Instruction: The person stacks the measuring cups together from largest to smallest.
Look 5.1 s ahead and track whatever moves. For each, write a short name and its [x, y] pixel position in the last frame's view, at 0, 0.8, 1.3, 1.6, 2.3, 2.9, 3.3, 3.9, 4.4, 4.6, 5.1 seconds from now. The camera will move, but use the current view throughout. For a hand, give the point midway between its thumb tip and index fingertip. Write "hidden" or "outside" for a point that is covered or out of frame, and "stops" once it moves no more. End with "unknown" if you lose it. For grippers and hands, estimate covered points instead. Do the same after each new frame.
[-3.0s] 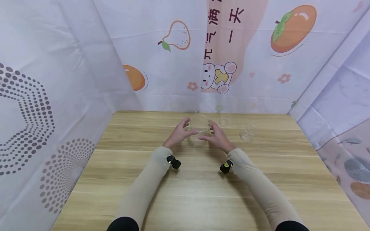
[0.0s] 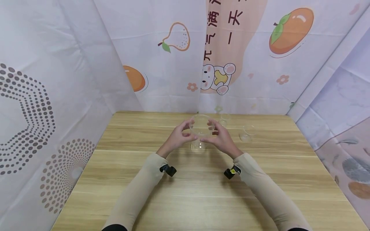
large clear measuring cup: [201, 133] [202, 140] [202, 147] [203, 150] [202, 153] stops
left hand: [195, 128] [197, 136] [197, 143] [198, 145] [198, 150] stops
right hand: [203, 129] [204, 138] [204, 144] [205, 146] [204, 150] [204, 152] [203, 152] [204, 153] [204, 153] [205, 152] [208, 152]

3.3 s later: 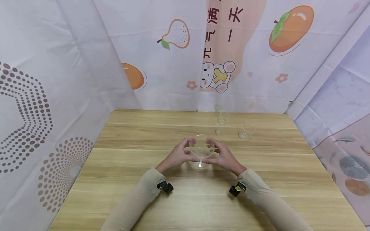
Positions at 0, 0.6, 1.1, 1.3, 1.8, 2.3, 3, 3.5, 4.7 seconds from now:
right hand: [203, 151] [203, 152] [204, 151] [205, 151] [208, 151] [212, 149] [219, 137] [224, 132] [235, 125]

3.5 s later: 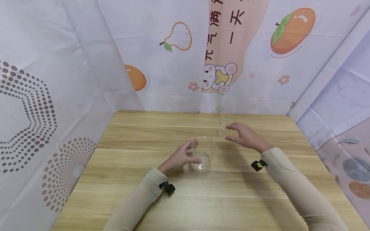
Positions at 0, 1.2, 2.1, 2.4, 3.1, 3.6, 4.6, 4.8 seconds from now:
right hand: [225, 133] [237, 126] [244, 127] [246, 128] [247, 130] stops

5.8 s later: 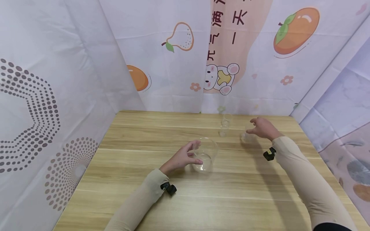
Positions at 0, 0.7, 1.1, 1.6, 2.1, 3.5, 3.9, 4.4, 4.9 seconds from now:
medium clear measuring cup: [248, 133] [246, 130] [244, 127] [242, 124] [240, 122] [233, 122] [230, 124] [227, 125] [224, 127]
right hand: [249, 127] [246, 123] [245, 121] [242, 119] [240, 118] [232, 118] [229, 119] [226, 120] [222, 123]

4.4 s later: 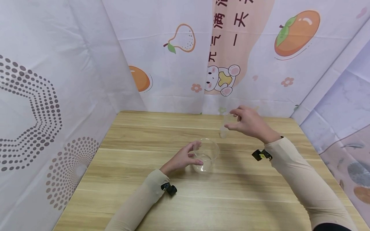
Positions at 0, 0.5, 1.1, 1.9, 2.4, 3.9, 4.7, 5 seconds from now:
medium clear measuring cup: [228, 126] [225, 127] [220, 132] [215, 137] [213, 139] [207, 149] [205, 153] [204, 154]
right hand: [227, 121] [223, 124] [220, 130] [214, 134] [211, 138] [204, 146] [202, 151] [201, 152]

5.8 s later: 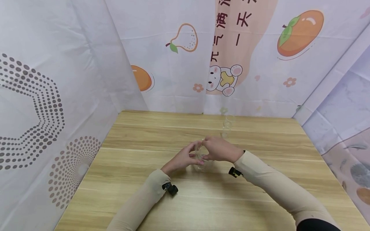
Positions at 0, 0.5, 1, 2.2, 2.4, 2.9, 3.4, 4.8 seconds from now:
right hand: [201, 155] [199, 156] [198, 157] [197, 150] [199, 150] [201, 148] [202, 144] [211, 130]

